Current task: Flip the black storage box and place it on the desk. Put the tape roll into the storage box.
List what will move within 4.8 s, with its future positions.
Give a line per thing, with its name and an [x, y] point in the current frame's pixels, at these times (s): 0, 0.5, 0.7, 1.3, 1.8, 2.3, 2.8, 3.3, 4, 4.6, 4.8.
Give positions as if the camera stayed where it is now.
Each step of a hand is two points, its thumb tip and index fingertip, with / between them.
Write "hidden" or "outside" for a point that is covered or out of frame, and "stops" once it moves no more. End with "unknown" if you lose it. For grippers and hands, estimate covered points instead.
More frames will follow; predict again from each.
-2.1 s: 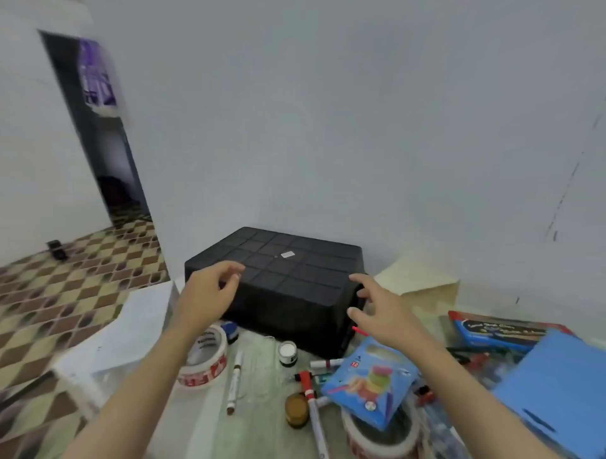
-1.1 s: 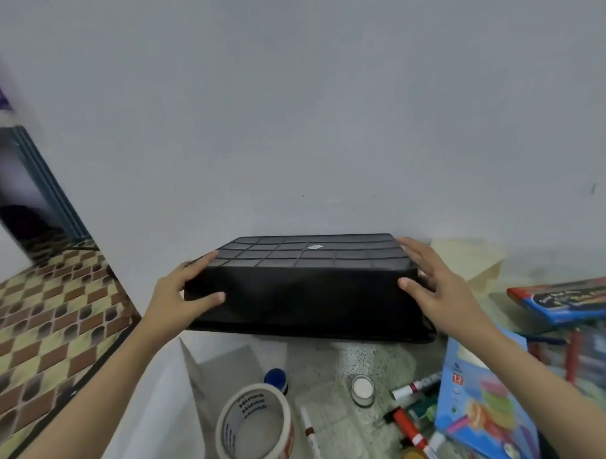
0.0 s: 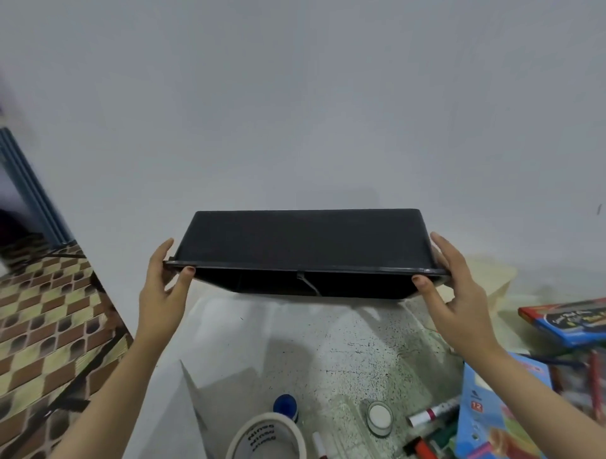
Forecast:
black storage box: [307, 254] [300, 292] [301, 289] [302, 276] [308, 298] [312, 318] [312, 319] [313, 322] stops
white and red fragile tape roll: [267, 441] [267, 441] [267, 441] [267, 441] [267, 441] [267, 441] [267, 441] [267, 441] [267, 441] outside outside
left hand: [189, 266]/[174, 238] [185, 230]/[175, 200] [183, 241]/[180, 202] [195, 284]/[191, 235] [198, 287]/[205, 256] [202, 297]/[216, 275] [198, 302]/[212, 279] [218, 312]/[223, 288] outside/[309, 455] outside outside
right hand: [419, 276]/[429, 233] [417, 236]/[401, 203] [416, 233]/[402, 203] [404, 261]/[416, 216] [412, 272]/[413, 234] [407, 286]/[408, 264] [419, 307]/[410, 284] [420, 306]/[420, 285] outside outside outside

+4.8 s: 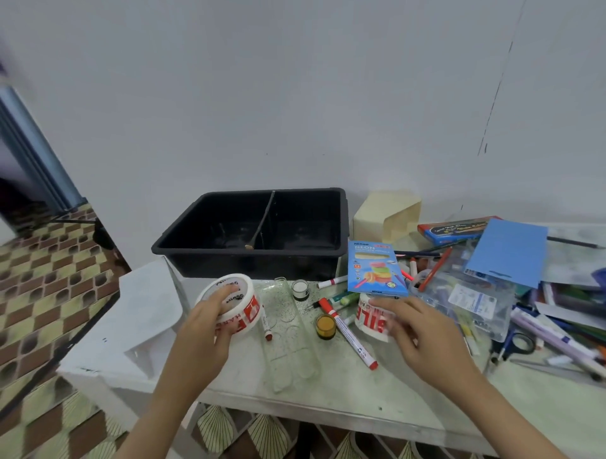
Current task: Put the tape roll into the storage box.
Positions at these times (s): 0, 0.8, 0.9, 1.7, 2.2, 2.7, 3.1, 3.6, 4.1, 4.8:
white and red fragile tape roll: [230, 303] [205, 214] [206, 214] [225, 226] [220, 223] stops
white and red fragile tape roll: [379, 316] [269, 209] [265, 202] [274, 209] [226, 221] [209, 247] [210, 248] stops
left hand: [234, 325]/[238, 286] [199, 219]/[207, 197] [199, 217]/[209, 199] [216, 225]/[230, 221] [171, 226]/[179, 217] [170, 226]/[175, 218] [170, 227]/[176, 218] [185, 219]/[191, 209] [384, 216]/[396, 206] outside
right hand: [388, 323]/[369, 302] [277, 212]/[266, 198] [270, 208]/[263, 196] [271, 217]/[265, 207] [227, 223]/[223, 216] [217, 246]/[205, 237] [214, 251]/[213, 246] [263, 223]/[257, 215] [503, 247]/[495, 240] outside

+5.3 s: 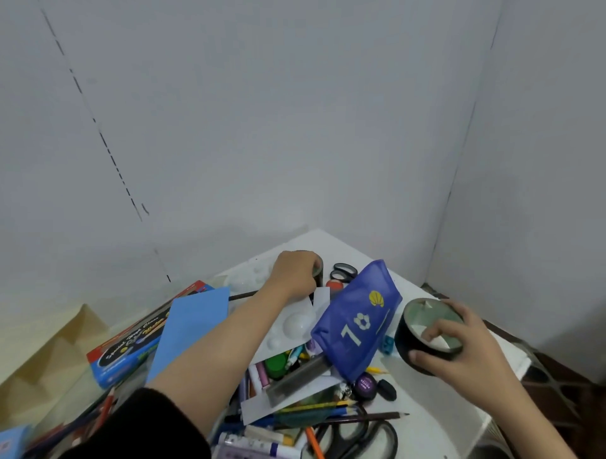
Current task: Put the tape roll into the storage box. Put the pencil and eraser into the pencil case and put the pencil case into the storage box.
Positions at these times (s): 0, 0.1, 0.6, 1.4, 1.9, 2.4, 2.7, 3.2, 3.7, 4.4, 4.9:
small black tape roll: [313, 269] [315, 266] [265, 235] outside outside outside outside stops
large black tape roll: [429, 335] [428, 327] [348, 326] outside outside outside outside outside outside outside outside
left hand: [304, 278]/[315, 274] [301, 273]/[317, 256] [248, 243]/[264, 209] outside outside outside unknown
right hand: [405, 364]/[415, 339] [401, 353]/[414, 325] [334, 355]/[330, 286] outside outside outside unknown

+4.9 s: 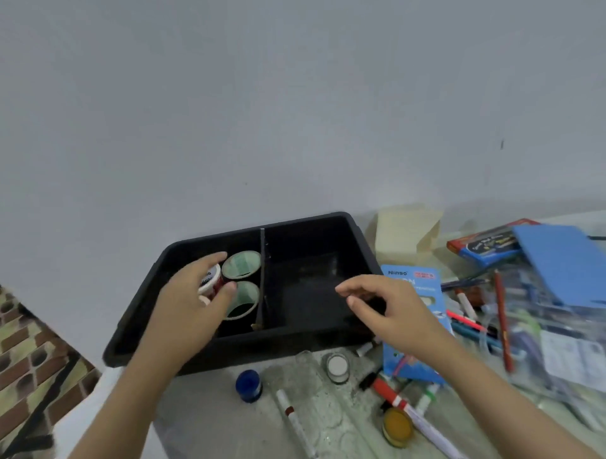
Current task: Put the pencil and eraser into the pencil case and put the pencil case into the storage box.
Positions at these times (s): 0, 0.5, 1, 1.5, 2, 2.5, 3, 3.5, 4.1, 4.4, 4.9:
blue mesh pencil case: hidden outside outside outside outside outside outside outside [581, 264] [600, 277] outside
left hand: [234, 279]/[232, 245] [451, 367]/[450, 347] [469, 360]/[456, 350] [550, 343]/[538, 317] outside outside outside outside [593, 291]/outside [599, 298]/outside outside
right hand: [348, 297]/[334, 290] [582, 294]/[570, 282] outside outside outside outside outside outside outside outside outside

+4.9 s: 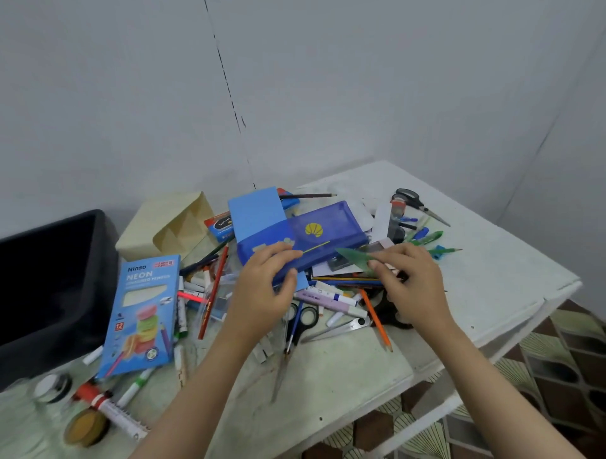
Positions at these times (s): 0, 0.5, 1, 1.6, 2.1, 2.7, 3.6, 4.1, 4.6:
green transparent protractor: [356, 257] [324, 264] [321, 275] [388, 268] [389, 272] [382, 270] [376, 268] [375, 268] hidden
pencil lead case with pink cap: [363, 254] [368, 251] [372, 248] [383, 248] [380, 264] [371, 262] [346, 249] [340, 252] [338, 259]
white and red paper strip: [382, 221] [382, 221] [382, 221] [377, 229] [373, 234] [390, 228] [362, 274] [360, 272] [359, 269]
clear plastic ruler: [397, 222] [397, 222] [397, 222] [397, 222] [397, 222] [397, 222] [386, 235] [414, 201] [381, 267]
left hand: [293, 269]/[302, 252] [325, 244]/[346, 234] [325, 257]/[336, 241] [408, 249]/[404, 239] [392, 253]/[392, 238] [367, 244]/[382, 242] [365, 248]/[377, 245] [349, 249]/[369, 242] [348, 249]/[368, 235]
right hand: [371, 257]/[365, 256] [370, 248]/[365, 248] [381, 252]/[381, 240] [371, 212]/[375, 213] [375, 212]/[382, 202] [380, 182]/[381, 183] [388, 226]/[377, 222] [399, 204]/[400, 203] [377, 268]/[374, 254]

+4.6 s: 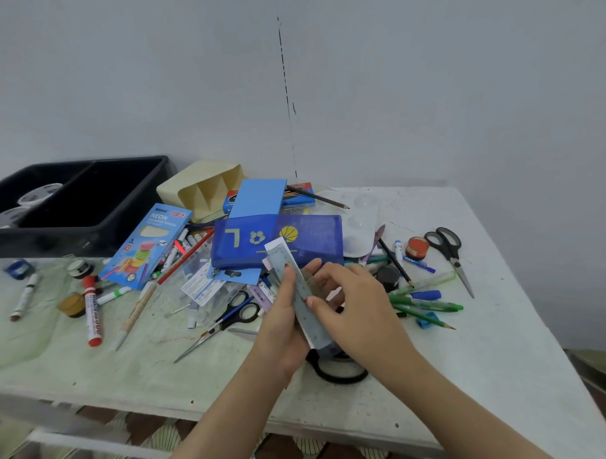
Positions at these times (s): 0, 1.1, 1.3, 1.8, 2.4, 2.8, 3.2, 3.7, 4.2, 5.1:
blue mesh pencil case: [276, 240] [278, 232] [277, 223] [286, 221] [278, 237] [282, 227] [320, 216] [314, 217] stops
green transparent protractor: hidden [314, 315] [304, 313] [297, 289] [289, 266] [285, 252] [320, 233] [320, 227] stops
pencil lead case with pink cap: [271, 271] [296, 302] [285, 297] hidden hidden hidden hidden hidden hidden hidden
white and red paper strip: [295, 292] [322, 304] [313, 302] [320, 289] stops
clear plastic ruler: [303, 299] [310, 306] [293, 303] [284, 225] [261, 237] [269, 231] [308, 212] hidden hidden hidden
yellow and black striped pencil: hidden hidden hidden hidden hidden hidden [318, 306] [318, 306] [323, 284] [261, 276]
left hand: [292, 266]/[324, 261] [234, 271]/[253, 256] [232, 245]/[250, 232] [251, 252]/[262, 206] [249, 251]/[256, 204] [257, 230]/[261, 187] [292, 212]/[301, 177] [282, 228]/[295, 227] [299, 259]/[317, 245] [262, 248]/[283, 241]
right hand: [306, 299]/[310, 282] [318, 321]/[308, 291] [298, 317]/[293, 286] [290, 223]/[298, 213] [276, 245]/[282, 249] [284, 244]/[294, 249] [361, 255]/[356, 243] [354, 302]/[351, 299] [347, 284]/[347, 285] [343, 287]/[346, 294]

